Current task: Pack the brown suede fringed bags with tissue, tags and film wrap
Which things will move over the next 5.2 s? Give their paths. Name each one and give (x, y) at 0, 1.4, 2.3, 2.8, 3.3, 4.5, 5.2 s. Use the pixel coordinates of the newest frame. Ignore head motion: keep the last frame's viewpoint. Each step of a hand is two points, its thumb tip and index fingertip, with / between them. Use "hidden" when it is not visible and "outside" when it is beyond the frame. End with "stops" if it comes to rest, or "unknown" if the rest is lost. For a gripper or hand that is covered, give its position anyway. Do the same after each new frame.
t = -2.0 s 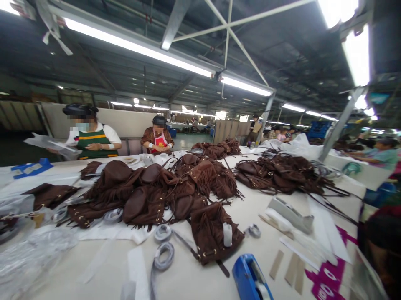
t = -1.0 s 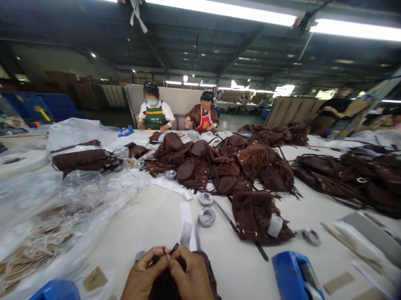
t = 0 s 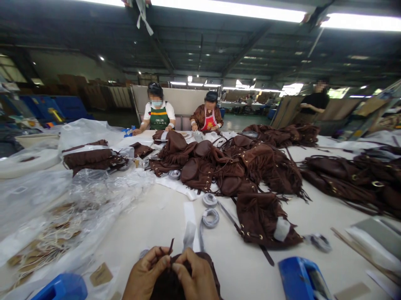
brown suede fringed bag: (172, 284) (165, 290) (167, 293) (172, 284) (176, 277) (165, 280) (165, 281)
left hand: (171, 256)/(170, 255) (162, 247)/(162, 256) (166, 258)/(167, 267) unknown
right hand: (177, 266)/(177, 271) (169, 264)/(167, 275) (170, 265)/(166, 267) unknown

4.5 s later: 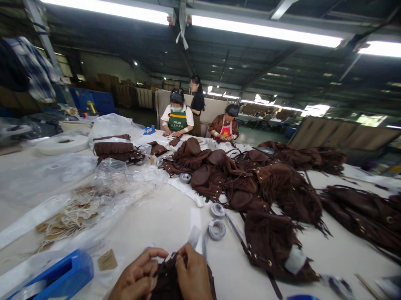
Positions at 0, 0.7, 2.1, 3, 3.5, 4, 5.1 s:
brown suede fringed bag: (170, 282) (170, 283) (174, 282) (172, 289) (173, 291) outside outside
left hand: (159, 276)/(166, 255) (168, 259)/(166, 265) (166, 263)/(165, 268) (154, 261)/(153, 248) (143, 260)/(140, 250) (167, 297)/(176, 272) outside
right hand: (183, 258)/(178, 261) (170, 268)/(171, 271) (177, 257)/(169, 248) (163, 282)/(157, 274) (169, 270)/(163, 271) (223, 281)/(218, 270) outside

